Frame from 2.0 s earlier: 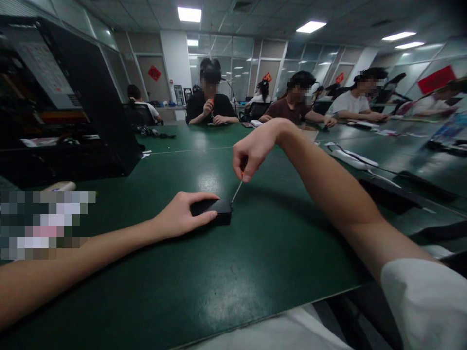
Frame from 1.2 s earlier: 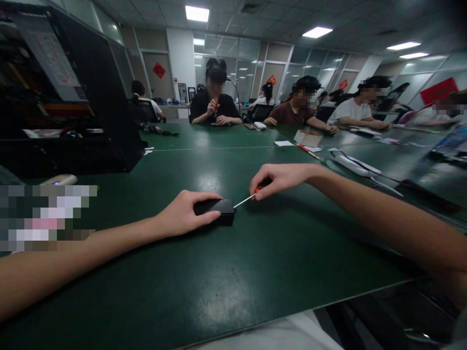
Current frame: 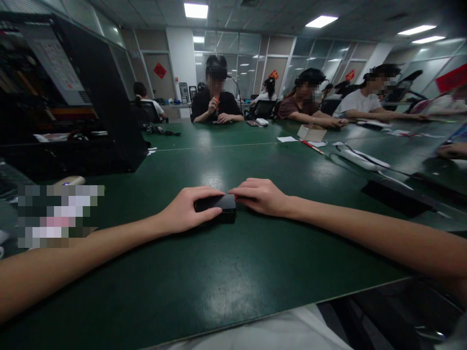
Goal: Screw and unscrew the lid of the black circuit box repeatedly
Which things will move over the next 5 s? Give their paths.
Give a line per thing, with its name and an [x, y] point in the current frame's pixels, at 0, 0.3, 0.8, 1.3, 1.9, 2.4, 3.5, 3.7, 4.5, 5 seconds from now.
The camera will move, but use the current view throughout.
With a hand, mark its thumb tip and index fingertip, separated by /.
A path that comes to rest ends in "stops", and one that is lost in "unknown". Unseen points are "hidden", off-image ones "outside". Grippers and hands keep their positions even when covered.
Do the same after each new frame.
orange and black screwdriver: [238, 195] hidden hidden hidden hidden hidden [247, 191] [251, 189] [239, 189] [239, 189]
flat black box lid: [217, 201] [218, 202] [218, 198] [225, 198] [226, 201] [224, 200] [227, 204] [227, 204] [223, 204] [223, 203]
left hand: [222, 211]/[227, 198] [223, 212]/[226, 198] [224, 206]/[216, 195] [223, 209]/[221, 195] stops
right hand: [238, 200]/[229, 195] [242, 198]/[234, 195] [244, 195]/[237, 192] [248, 196]/[239, 192] [250, 197]/[243, 193] [245, 200]/[236, 199] [248, 195]/[243, 191] [247, 195]/[242, 188] [241, 213]/[235, 203] [240, 213]/[235, 203]

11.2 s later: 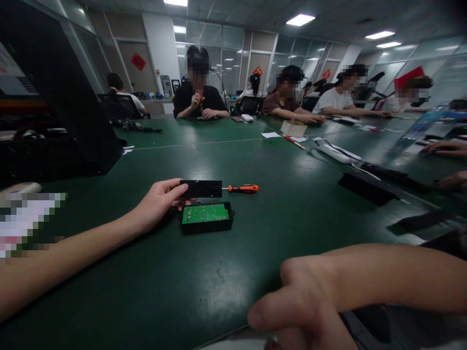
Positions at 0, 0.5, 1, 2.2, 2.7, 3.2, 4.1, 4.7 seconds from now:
black box with green circuit board: [207, 218] [207, 218] [207, 218] [207, 218] [207, 218] [207, 218] [311, 145] [315, 159]

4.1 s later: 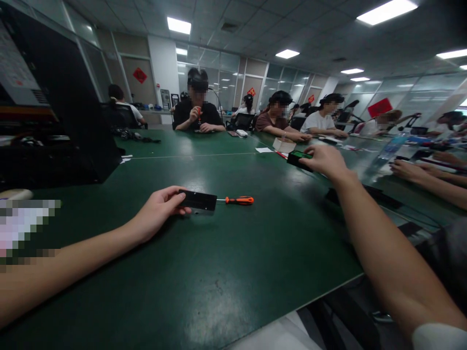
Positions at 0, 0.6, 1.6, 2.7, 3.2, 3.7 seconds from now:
black box with green circuit board: [301, 161] [305, 175] stops
flat black box lid: [198, 200] [204, 204] [310, 170] stops
left hand: [189, 195]/[191, 194] [194, 200]/[198, 199] [198, 209]/[202, 206] [197, 210]/[201, 209] stops
right hand: [299, 160]/[303, 154] [290, 156]/[291, 157] [309, 166]/[310, 165] [306, 171]/[311, 169] unknown

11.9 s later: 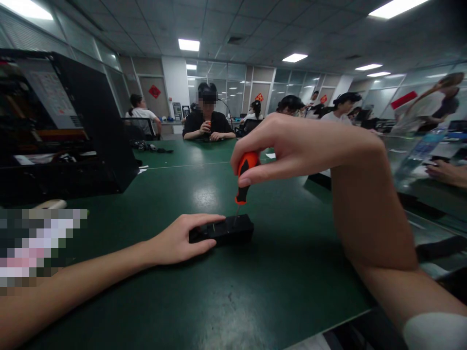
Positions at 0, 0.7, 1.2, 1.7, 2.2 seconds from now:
orange and black screwdriver: [244, 183] [234, 189] [238, 196] [236, 195] [234, 193]
left hand: [215, 242]/[225, 220] [215, 241]/[228, 226] [212, 244]/[230, 230] stops
right hand: [239, 186]/[237, 178] [228, 197]/[230, 187] [233, 208]/[233, 197] [234, 200]/[232, 203] [233, 206]/[225, 203]

